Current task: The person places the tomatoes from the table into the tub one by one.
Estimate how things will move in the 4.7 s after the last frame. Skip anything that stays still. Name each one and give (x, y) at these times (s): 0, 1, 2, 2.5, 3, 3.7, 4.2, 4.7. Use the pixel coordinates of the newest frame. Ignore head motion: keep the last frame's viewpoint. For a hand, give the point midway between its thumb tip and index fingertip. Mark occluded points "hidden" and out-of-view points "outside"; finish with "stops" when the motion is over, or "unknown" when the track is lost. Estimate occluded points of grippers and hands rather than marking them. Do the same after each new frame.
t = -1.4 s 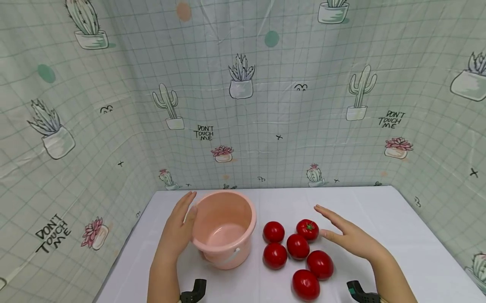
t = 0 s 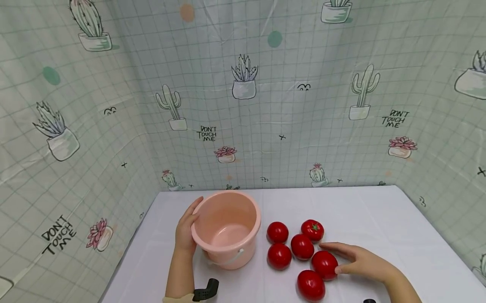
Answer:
red tomato: (324, 264) (326, 253) (258, 203) (226, 209) (216, 219) (226, 230) stops
right hand: (328, 255) (328, 244) (263, 198) (229, 204) (219, 216) (222, 225) (221, 210) (263, 195)

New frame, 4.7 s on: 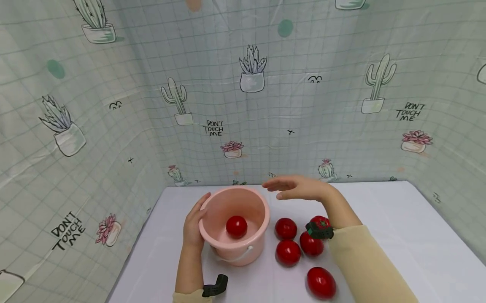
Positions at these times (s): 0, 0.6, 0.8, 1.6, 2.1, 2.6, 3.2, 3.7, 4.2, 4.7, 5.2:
red tomato with green stem: (320, 225) (320, 225) (320, 225) (323, 227) (322, 226) (322, 220) (316, 206) (299, 192) (271, 188) (247, 196) (230, 210)
right hand: (272, 191) (315, 210) (318, 216) (320, 223) (320, 223) (320, 217) (314, 203) (297, 189) (269, 186) (246, 195) (228, 210)

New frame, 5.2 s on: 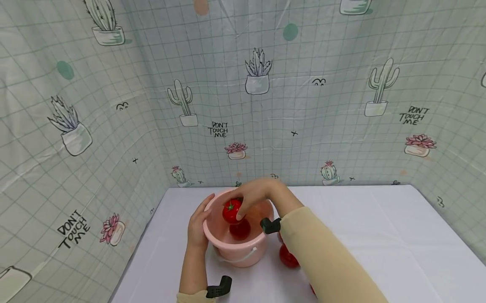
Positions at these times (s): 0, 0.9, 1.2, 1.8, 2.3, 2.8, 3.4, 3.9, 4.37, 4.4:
red tomato with green stem: (234, 211) (235, 239) stops
red tomato: (316, 245) (316, 245) (316, 245) (316, 245) (316, 245) (316, 245) (317, 243) (325, 237) (324, 232) (323, 230)
right hand: (232, 211) (237, 212) (244, 205) (279, 204) (306, 224) (307, 235) (307, 239) (316, 233) (315, 229) (315, 227)

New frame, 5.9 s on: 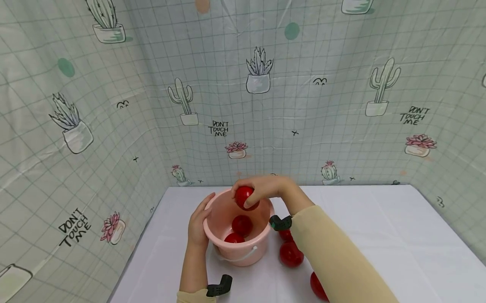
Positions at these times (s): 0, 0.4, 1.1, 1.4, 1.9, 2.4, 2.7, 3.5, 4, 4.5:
red tomato: (245, 197) (238, 211) (231, 223) (227, 224) stops
oval red tomato: (317, 287) (317, 287) (317, 287) (317, 287) (317, 287) (317, 287) (317, 287) (317, 287) (326, 284) (331, 272)
right hand: (241, 201) (232, 215) (229, 216) (227, 214) (242, 200) (282, 205) (300, 225) (317, 267) (317, 275) (323, 267)

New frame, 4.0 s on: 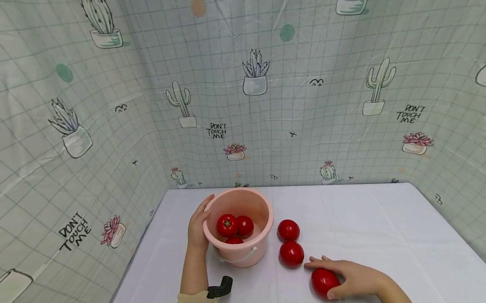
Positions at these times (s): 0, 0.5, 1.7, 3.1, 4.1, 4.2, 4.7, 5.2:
oval red tomato: (325, 283) (330, 271) (301, 215) (232, 218) (251, 236) stops
right hand: (316, 275) (323, 267) (296, 213) (226, 219) (220, 223) (222, 221) (250, 208) (282, 209)

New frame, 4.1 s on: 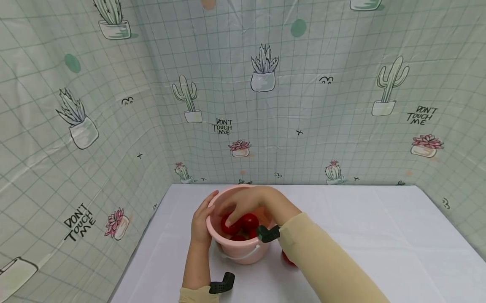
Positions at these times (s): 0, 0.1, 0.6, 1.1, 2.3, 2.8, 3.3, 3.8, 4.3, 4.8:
red tomato: (292, 230) (292, 230) (292, 230) (292, 230) (292, 229) (292, 229) (293, 218) (285, 188) (263, 186) (250, 201)
right hand: (224, 220) (226, 218) (255, 205) (286, 208) (291, 224) (291, 224) (293, 213) (285, 184) (263, 183) (249, 196)

